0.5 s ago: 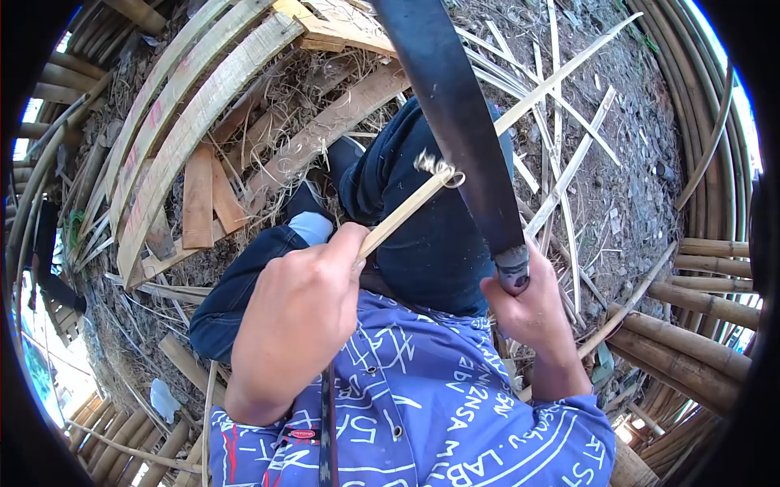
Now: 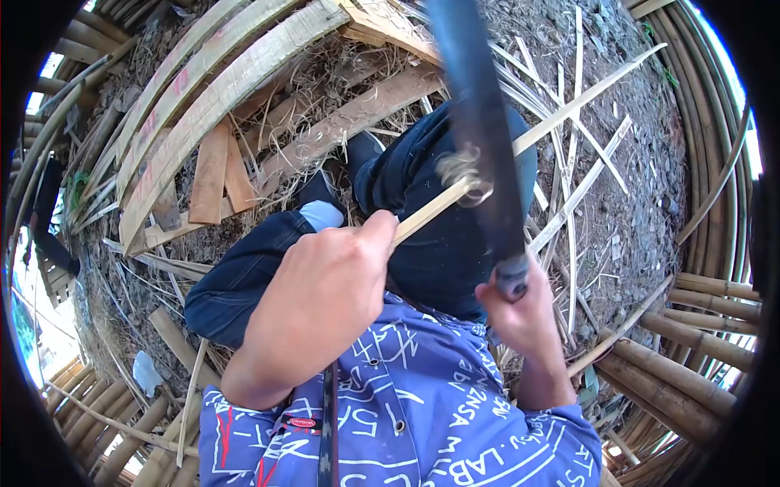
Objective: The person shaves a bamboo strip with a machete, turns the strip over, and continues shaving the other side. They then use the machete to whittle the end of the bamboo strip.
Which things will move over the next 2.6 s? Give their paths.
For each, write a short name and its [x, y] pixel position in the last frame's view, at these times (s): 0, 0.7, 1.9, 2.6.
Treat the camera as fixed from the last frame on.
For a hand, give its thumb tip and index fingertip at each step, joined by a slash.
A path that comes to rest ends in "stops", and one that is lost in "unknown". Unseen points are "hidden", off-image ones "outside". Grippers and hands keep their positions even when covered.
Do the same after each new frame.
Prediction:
machete with dark blade: [481, 128] [529, 129] [555, 108] [508, 74]
long thin bamboo strip: [446, 200] [453, 186] [485, 148] [483, 138]
left hand: [375, 246]/[375, 238] [371, 241]/[371, 233] [369, 243]/[364, 239] [368, 248]/[367, 221]
right hand: [491, 284]/[491, 252] [506, 260]/[514, 229] [548, 237]/[550, 203] [552, 228]/[553, 191]

